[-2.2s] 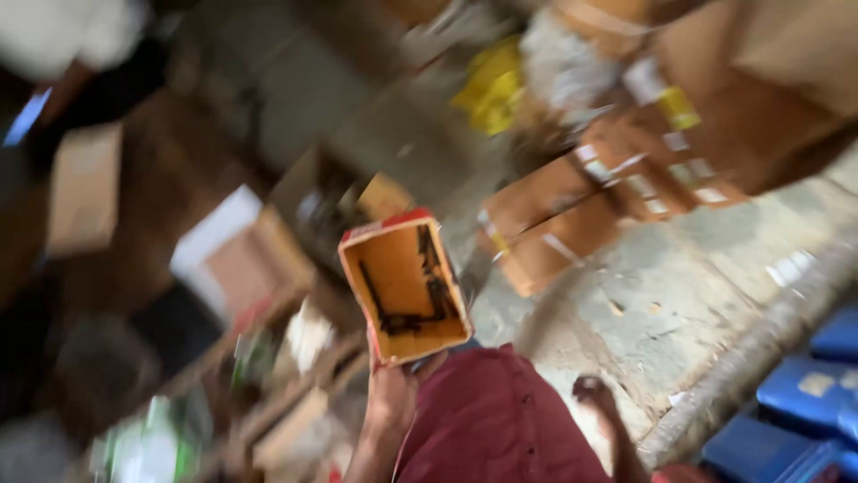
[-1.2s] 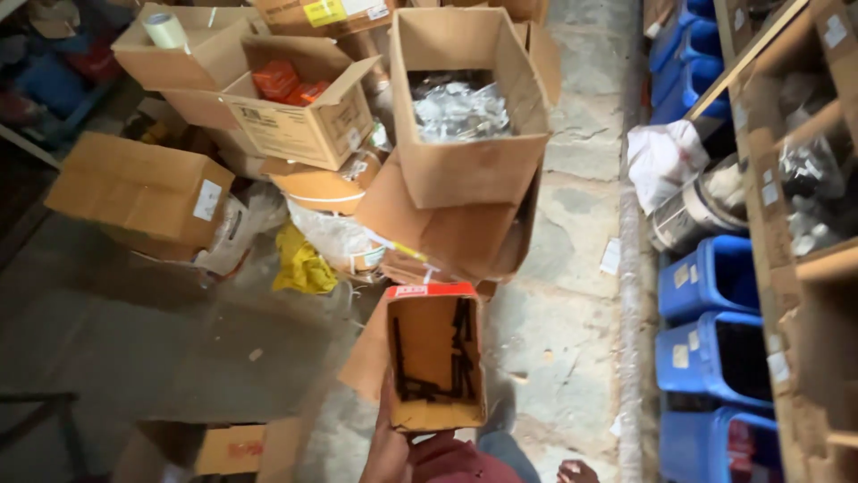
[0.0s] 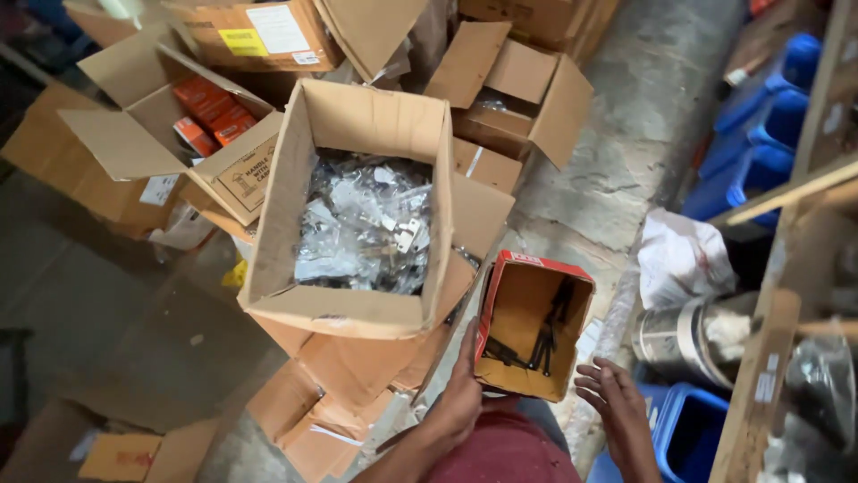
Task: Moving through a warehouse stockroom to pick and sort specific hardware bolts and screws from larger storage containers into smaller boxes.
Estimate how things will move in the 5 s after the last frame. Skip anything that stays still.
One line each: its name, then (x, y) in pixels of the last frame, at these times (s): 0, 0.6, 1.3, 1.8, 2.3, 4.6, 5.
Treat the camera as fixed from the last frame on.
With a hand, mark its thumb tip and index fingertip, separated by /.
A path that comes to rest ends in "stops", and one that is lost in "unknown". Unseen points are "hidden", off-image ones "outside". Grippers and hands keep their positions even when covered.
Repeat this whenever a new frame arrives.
small red cardboard box with yellow interior: (534, 326) (545, 249) (357, 197) (354, 112) (446, 173) (676, 255) (815, 290)
small brown box of black screws: hidden (492, 261) (335, 259) (349, 223) (340, 234) hidden hidden
bunch of long black bolts: (540, 343) (559, 256) (382, 207) (384, 141) (475, 186) hidden (855, 310)
left hand: (488, 354)/(475, 320) (530, 304)/(492, 280) (390, 273)/(333, 271) (386, 271)/(334, 253) (380, 255)/(341, 285) (636, 318)/(649, 273) (783, 305)/(785, 271)
right hand: (608, 371)/(595, 361) (583, 281)/(561, 241) (409, 192)/(426, 190) (405, 122)/(425, 143) (496, 167)/(514, 182) (752, 301)/(768, 264) (784, 324)/(828, 301)

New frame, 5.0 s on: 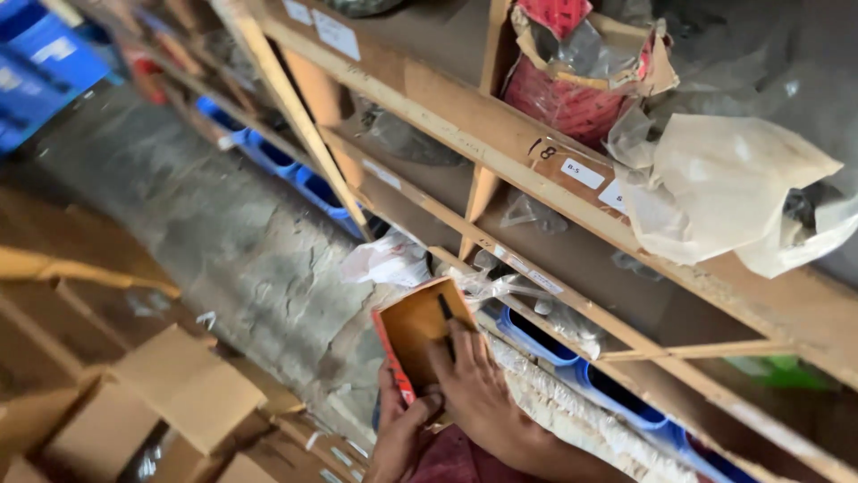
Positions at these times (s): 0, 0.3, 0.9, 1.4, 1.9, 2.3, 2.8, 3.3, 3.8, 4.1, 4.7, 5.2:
small red cardboard box with yellow interior: (424, 342) (430, 335) (450, 387) (468, 394) (453, 392) (433, 372) (437, 379) (384, 344) (237, 318) (197, 305) (80, 222) (54, 133)
bunch of long black bolts: (446, 315) (434, 336) (455, 367) (472, 392) (454, 397) (435, 384) (406, 371) (375, 357) hidden hidden hidden hidden
left hand: (433, 399)/(403, 348) (411, 397)/(405, 339) (397, 436)/(421, 378) (417, 435)/(439, 382) (401, 422)/(427, 384) (379, 406)/(407, 368) (386, 405)/(411, 372) (348, 395)/(359, 346) (222, 372)/(220, 330) (184, 355)/(184, 326) (66, 259)/(71, 243) (23, 166)/(44, 148)
right hand: (452, 386)/(435, 343) (428, 393)/(419, 340) (390, 438)/(403, 377) (423, 434)/(431, 386) (421, 425)/(444, 408) (399, 411)/(415, 390) (412, 416)/(429, 391) (364, 395)/(362, 372) (222, 353)/(216, 338) (175, 339)/(149, 320) (82, 240)/(35, 228) (48, 161)/(27, 141)

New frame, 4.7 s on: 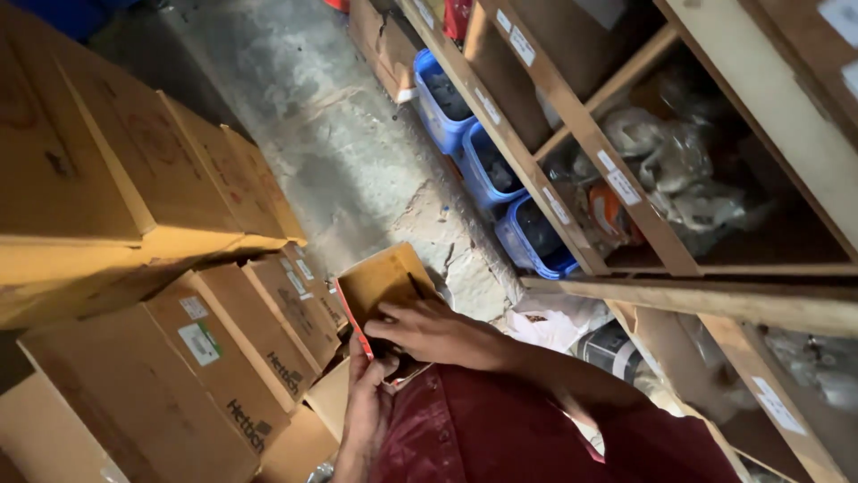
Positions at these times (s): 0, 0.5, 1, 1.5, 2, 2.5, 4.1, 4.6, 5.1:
small red cardboard box with yellow interior: (387, 298) (377, 164) (335, 59) (328, 56) (353, 86) (372, 93) (403, 98) (390, 93) hidden
left hand: (388, 365)/(371, 319) (351, 219)/(354, 175) (285, 93)/(313, 67) (283, 85)/(308, 57) (317, 114)/(336, 83) (331, 128)/(348, 95) (369, 122)/(394, 96) (351, 119)/(374, 87) unknown
right hand: (410, 348)/(373, 329) (369, 209)/(353, 177) (309, 120)/(318, 63) (305, 108)/(315, 57) (349, 115)/(344, 94) (320, 138)/(335, 124) (369, 114)/(380, 107) (362, 78)/(360, 84) (362, 84)/(357, 63)

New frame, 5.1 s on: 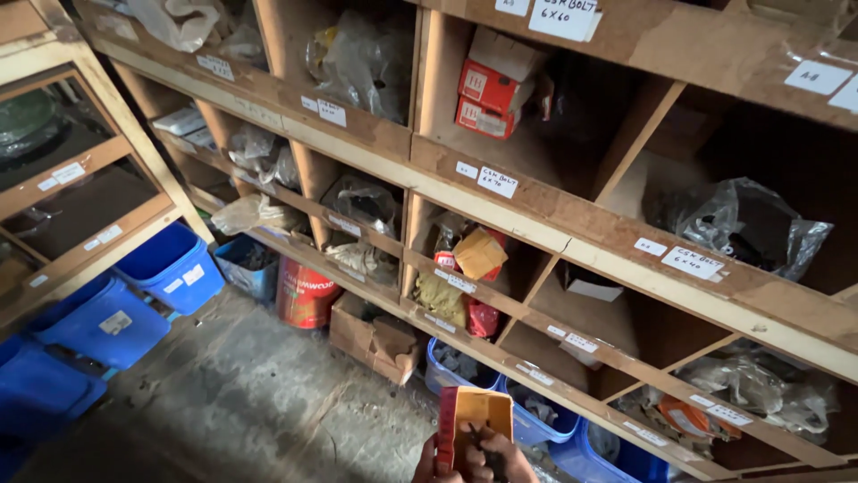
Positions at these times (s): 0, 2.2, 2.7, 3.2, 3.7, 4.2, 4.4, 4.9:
bunch of long black bolts: (485, 453) hidden hidden hidden (414, 300) (405, 286) stops
right hand: (484, 443)/(463, 423) (373, 294)/(373, 291) unknown

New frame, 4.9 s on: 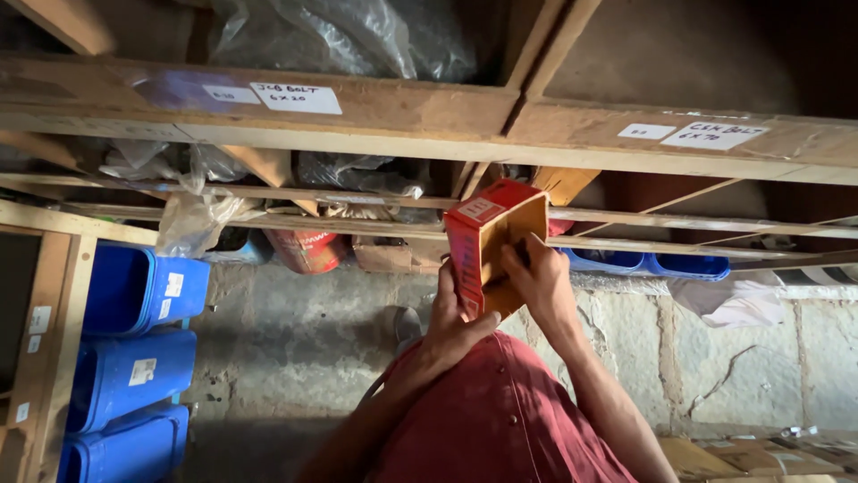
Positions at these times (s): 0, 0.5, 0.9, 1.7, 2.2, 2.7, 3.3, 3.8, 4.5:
small red cardboard box with yellow interior: (495, 248) (505, 246) (508, 246) (501, 253) (495, 262) (500, 277) (586, 338) (584, 333) (566, 326)
bunch of long black bolts: (509, 268) hidden hidden hidden (517, 289) (598, 300) (530, 274) (527, 272) (503, 271)
left hand: (496, 317)/(466, 257) (498, 324)/(469, 260) (501, 325)/(474, 261) (494, 325)/(463, 261) (493, 328)/(464, 265) (474, 316)/(460, 260) (528, 353)/(535, 305) (577, 384)/(583, 369) (547, 388)/(539, 379)
right hand: (507, 252)/(512, 242) (505, 268)/(509, 254) (502, 264)/(506, 256) (496, 275)/(498, 260) (513, 285)/(510, 287) (608, 282)/(597, 295) (564, 276)/(535, 269) (534, 259)/(530, 268) (539, 269)/(512, 267)

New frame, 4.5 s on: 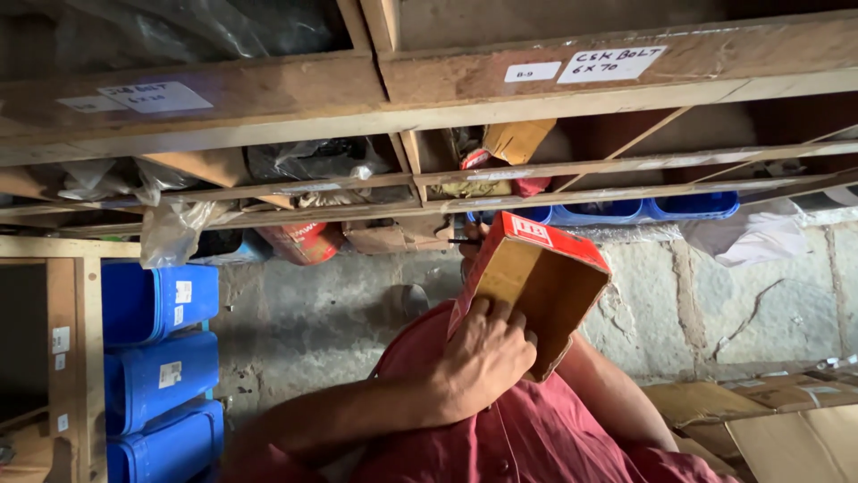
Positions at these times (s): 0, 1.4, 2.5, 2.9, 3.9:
small red cardboard box with yellow interior: (534, 290) (508, 277) (606, 348) outside hidden
bunch of long black bolts: (469, 241) hidden hidden (631, 359) (637, 413)
left hand: (514, 357)/(507, 348) (523, 354)/(529, 335) (543, 357)/(554, 355) outside (632, 362)/(629, 379)
right hand: (506, 234)/(478, 236) (480, 298)/(471, 308) (602, 357)/(598, 351) (635, 393)/(635, 387) (699, 445)/(686, 428)

